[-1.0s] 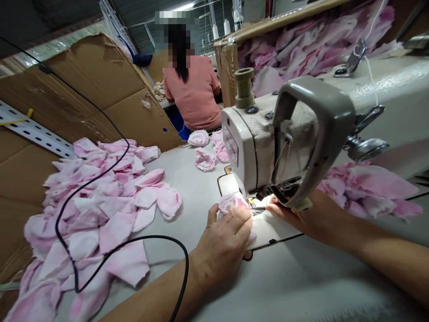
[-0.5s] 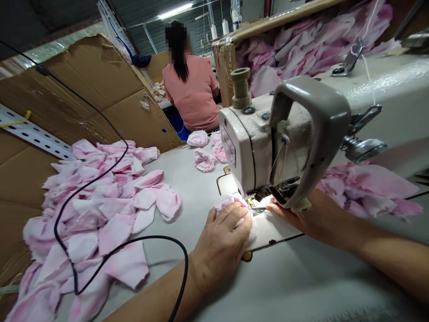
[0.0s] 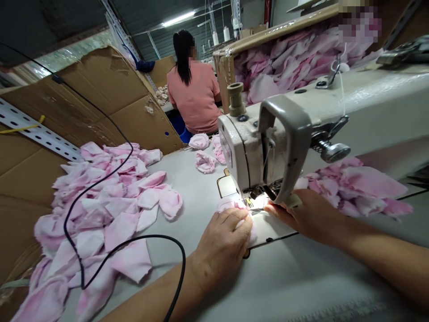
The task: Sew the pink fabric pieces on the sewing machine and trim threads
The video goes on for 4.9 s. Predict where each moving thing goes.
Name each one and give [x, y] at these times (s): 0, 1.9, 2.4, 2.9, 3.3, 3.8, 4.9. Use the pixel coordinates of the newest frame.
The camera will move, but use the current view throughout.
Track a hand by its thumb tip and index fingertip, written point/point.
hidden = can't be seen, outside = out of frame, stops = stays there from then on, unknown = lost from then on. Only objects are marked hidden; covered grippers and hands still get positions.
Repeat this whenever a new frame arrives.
gathered pink fabric piece: [233, 207] [245, 209] [246, 209] [250, 214] [251, 214] [240, 206] [239, 200]
metal tweezers: [261, 208] [269, 201] [269, 205] [268, 209] [268, 214] hidden [264, 213]
left hand: [248, 233]/[257, 224] [251, 219]/[254, 215] [251, 218]/[254, 214] [249, 214]/[255, 212] [249, 213]/[255, 212] [254, 215]/[255, 216] [244, 209]/[251, 210]
right hand: [273, 206]/[279, 209] [284, 195]/[281, 201] [285, 193]/[284, 200] [279, 203]/[288, 213] [274, 207]/[285, 217] [282, 204]/[287, 212] [272, 209]/[276, 211]

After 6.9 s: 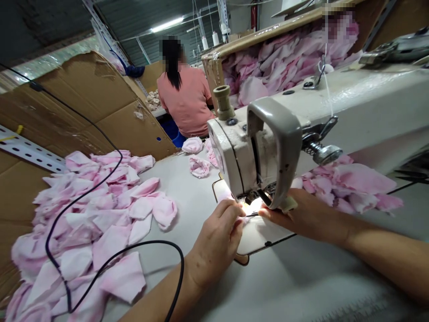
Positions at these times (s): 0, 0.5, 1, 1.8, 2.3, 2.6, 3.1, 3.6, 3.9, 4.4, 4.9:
gathered pink fabric piece: [233, 207] [236, 205] [237, 207] [241, 215] [241, 213] [242, 213] [243, 209] [242, 209] [239, 211] [239, 236] [239, 236]
metal tweezers: [257, 214] [260, 215] [264, 216] [261, 223] [262, 224] [262, 222] [318, 180] [332, 174] [318, 194] [288, 236] [298, 216]
small pink fabric tab: hidden hidden hidden hidden hidden hidden hidden hidden [305, 181] [267, 244] [258, 264]
small rounded pink fabric scrap: hidden hidden hidden hidden hidden hidden hidden hidden hidden [298, 245] [293, 263]
left hand: [238, 219]/[247, 221] [237, 217]/[242, 219] [245, 223]/[247, 230] [231, 213]/[236, 221] [249, 224]/[254, 223] [249, 223]/[254, 221] [245, 220]/[252, 218] [243, 221]/[252, 222] [247, 228]/[252, 229] [259, 238]/[254, 237] [264, 263]/[246, 249]

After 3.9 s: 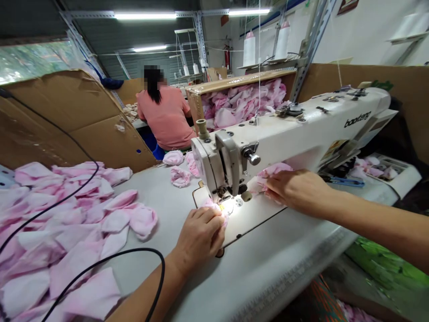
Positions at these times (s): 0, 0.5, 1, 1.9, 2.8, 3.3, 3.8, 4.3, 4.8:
gathered pink fabric piece: [216, 211] [214, 221] stops
metal tweezers: [271, 193] [251, 225] [259, 211] [258, 260] [265, 226] [253, 251] [252, 249] [253, 251] [250, 247]
small pink fabric tab: [264, 185] [236, 232] [230, 249] [237, 269] [229, 256] [231, 261] [231, 260] [229, 260] [222, 255]
small rounded pink fabric scrap: hidden [258, 231] [255, 245] [255, 245] hidden hidden hidden hidden hidden
left hand: [223, 226]/[227, 227] [229, 226]/[226, 227] [234, 245]/[222, 241] [236, 262]/[228, 245] [233, 260]/[226, 257] [228, 268]/[231, 265] [228, 270]/[233, 265] [227, 265]/[232, 263] [221, 252]/[224, 257]
right hand: [269, 189]/[272, 188] [258, 224]/[263, 225] [267, 213]/[272, 209] [267, 260]/[265, 258] [277, 230]/[277, 228] [265, 259]/[264, 258] [259, 256]/[261, 257] [263, 258]/[264, 256] [260, 253]/[260, 253]

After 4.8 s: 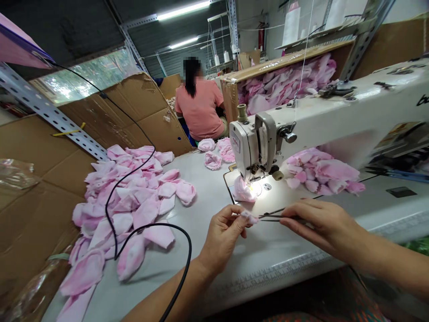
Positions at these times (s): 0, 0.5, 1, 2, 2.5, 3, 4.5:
metal tweezers: [275, 216] [261, 220] [262, 220] [276, 198] [280, 209] [272, 216] [269, 212]
small pink fabric tab: [249, 217] [247, 215] [246, 214] [252, 191] stops
left hand: [249, 213]/[251, 219] [249, 213]/[247, 216] [254, 216]/[249, 220] [246, 193]/[247, 193] [242, 189]/[247, 191] [246, 190]/[247, 192] [247, 193]/[252, 193]
right hand: [285, 221]/[284, 222] [262, 221]/[260, 228] [268, 221]/[269, 230] [268, 199]/[277, 206] [264, 205]/[270, 207] [254, 200]/[259, 206] [257, 199]/[259, 205]

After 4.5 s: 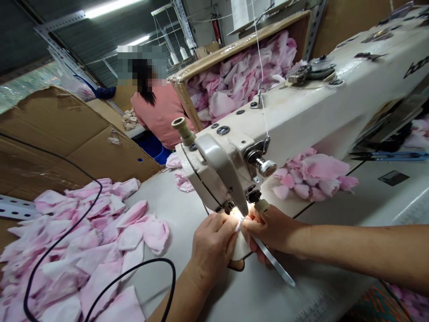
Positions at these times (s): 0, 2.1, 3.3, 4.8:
gathered pink fabric piece: [233, 220] [221, 216] [223, 215] [229, 220]
metal tweezers: [267, 253] [256, 213] [262, 210] [256, 217]
right hand: [247, 232]/[252, 246] [266, 211]/[269, 215] [267, 206]/[272, 212] [264, 211]/[276, 220]

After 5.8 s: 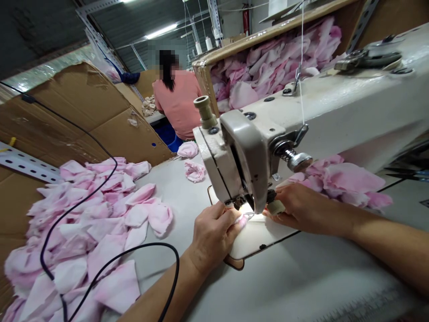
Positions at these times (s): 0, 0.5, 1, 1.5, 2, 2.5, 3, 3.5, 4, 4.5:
gathered pink fabric piece: [236, 216] [237, 216] [227, 211] [226, 208] [227, 208] [227, 207] [227, 206] [228, 207] [233, 207] [234, 210]
metal tweezers: [264, 212] [261, 216] [263, 218] [265, 216] [262, 214] [262, 211] [262, 209] [261, 202] [271, 200] hidden
left hand: [241, 217]/[241, 218] [240, 218]/[240, 219] [236, 229]/[247, 221] [236, 224]/[246, 216] [237, 224]/[246, 220] [238, 223]/[247, 219] [241, 222]/[248, 219] [226, 206]/[231, 210] [229, 208]/[236, 206] [230, 207]/[235, 211]
right hand: [269, 209]/[277, 218] [269, 212]/[280, 222] [271, 214]/[280, 227] [274, 210]/[276, 220] [272, 212]/[271, 216] [272, 210]/[272, 214] [273, 207]/[278, 214] [268, 202]/[275, 206] [272, 202]/[272, 206] unknown

